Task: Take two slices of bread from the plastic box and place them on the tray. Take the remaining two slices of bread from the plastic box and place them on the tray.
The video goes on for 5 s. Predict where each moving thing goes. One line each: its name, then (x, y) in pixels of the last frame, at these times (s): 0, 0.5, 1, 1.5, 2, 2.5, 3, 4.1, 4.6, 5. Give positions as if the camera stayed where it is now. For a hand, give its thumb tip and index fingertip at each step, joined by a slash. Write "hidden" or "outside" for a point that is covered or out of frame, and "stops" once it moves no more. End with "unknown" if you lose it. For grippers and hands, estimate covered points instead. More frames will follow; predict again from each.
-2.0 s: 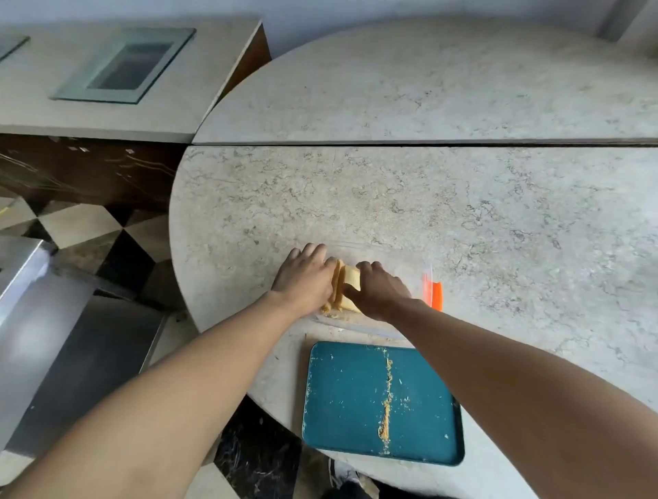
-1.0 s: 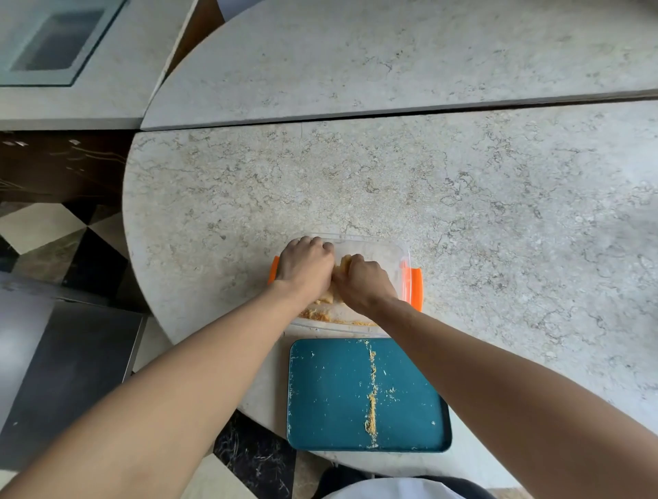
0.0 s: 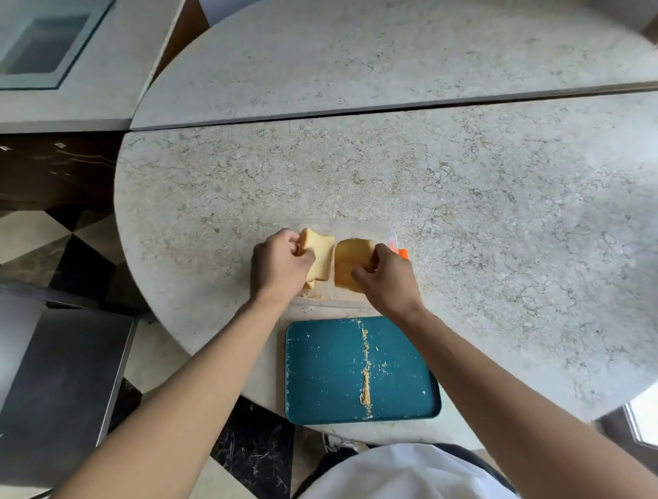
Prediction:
pale bread slice: (317, 254) (329, 349) (328, 356) (325, 355) (331, 358) (325, 357) stops
browned bread slice: (355, 263) (405, 344) (393, 342) (392, 343) (375, 347) (393, 345) stops
pale bread slice: hidden (287, 282) (287, 282) (287, 282) (287, 282) (287, 282) (294, 243) (327, 256) (334, 260) (323, 260)
pale bread slice: hidden (305, 264) (305, 264) (305, 264) (305, 264) (305, 264) (304, 251) (330, 259) (343, 262) (341, 270)
left hand: (310, 250)/(306, 244) (312, 348)/(310, 340) (312, 353)/(308, 348) (314, 360)/(298, 340) (315, 337)/(319, 329) (303, 275)/(303, 251) (297, 273)/(297, 246) (339, 276)/(319, 261) (353, 275)/(332, 257) (327, 270)/(320, 249)
right hand: (359, 267)/(373, 272) (413, 350)/(409, 344) (403, 344)/(413, 328) (410, 356)/(413, 330) (371, 338)/(365, 328) (321, 286)/(315, 283) (294, 261)/(315, 259) (334, 261)/(336, 261) (340, 262)/(347, 264) (348, 260)/(349, 259)

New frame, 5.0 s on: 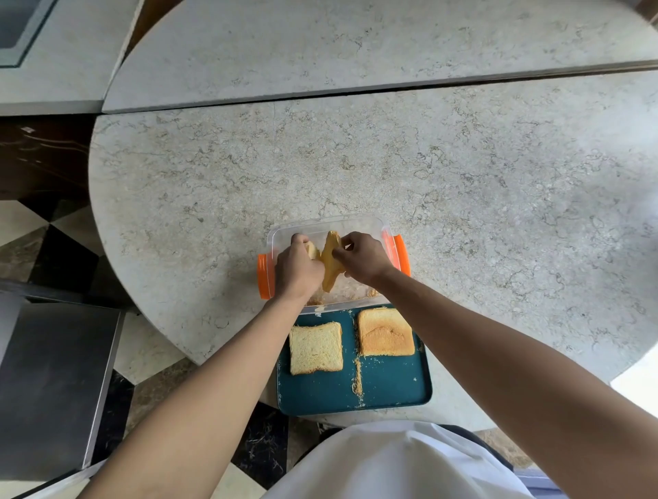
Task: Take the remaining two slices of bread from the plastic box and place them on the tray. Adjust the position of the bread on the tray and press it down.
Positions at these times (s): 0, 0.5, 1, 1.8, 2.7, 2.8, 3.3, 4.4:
pale bread slice: (317, 348) (317, 348) (317, 348) (317, 348) (312, 342) (313, 341) (309, 332) (307, 334)
pale bread slice: (311, 251) (305, 248) (294, 319) (316, 386) (320, 381) (320, 381) (320, 381) (311, 377)
pale bread slice: (331, 260) (331, 253) (370, 307) (384, 374) (398, 371) stops
left hand: (316, 260)/(308, 239) (305, 254)/(301, 230) (283, 323)/(274, 289) (312, 388)/(296, 356) (301, 356)/(290, 335) (302, 354)/(293, 334) (293, 351)/(284, 322) (274, 386)/(279, 352)
right hand: (338, 250)/(339, 249) (347, 243)/(347, 239) (400, 307)/(385, 304) (410, 374)/(411, 370) (326, 354)/(336, 339) (323, 355)/(336, 341) (323, 343)/(325, 335) (326, 370)/(334, 349)

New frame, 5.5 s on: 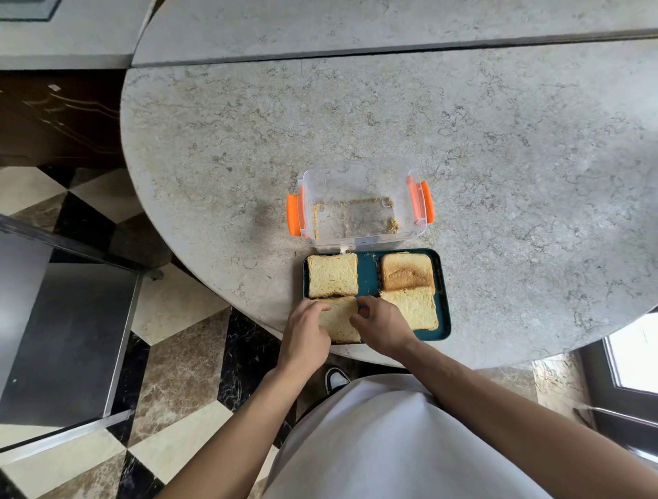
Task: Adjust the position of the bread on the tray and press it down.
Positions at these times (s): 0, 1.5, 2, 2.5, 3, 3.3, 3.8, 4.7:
pale bread slice: (413, 308) (413, 308) (413, 308) (418, 315) (419, 314) (419, 314) (419, 315) (405, 321)
left hand: (313, 327)/(329, 306) (399, 288)/(394, 275) (401, 291)/(389, 275) (398, 310)/(393, 295) (401, 311)/(396, 297) (401, 310)/(397, 297) (384, 301)/(390, 294) (351, 308)/(349, 275)
right hand: (356, 315)/(357, 313) (443, 294)/(438, 277) (443, 291)/(437, 280) (440, 300)/(437, 299) (449, 312)/(439, 298) (447, 310)/(439, 294) (440, 302)/(435, 287) (398, 308)/(396, 273)

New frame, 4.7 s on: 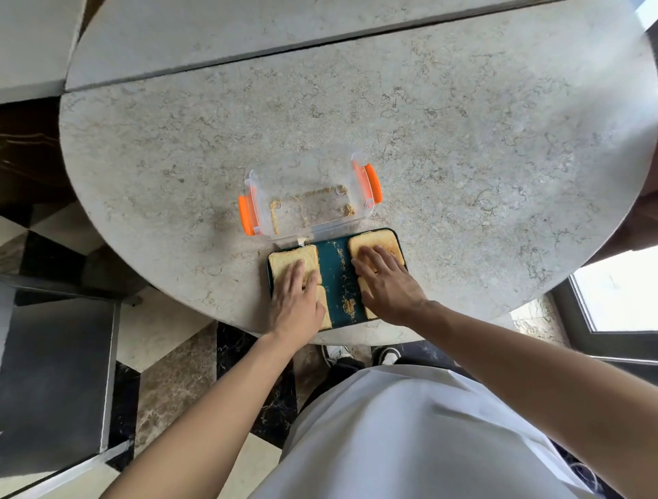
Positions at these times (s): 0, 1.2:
left hand: (318, 297)/(312, 266) (342, 293)/(323, 263)
right hand: (363, 289)/(356, 256) (375, 296)/(370, 261)

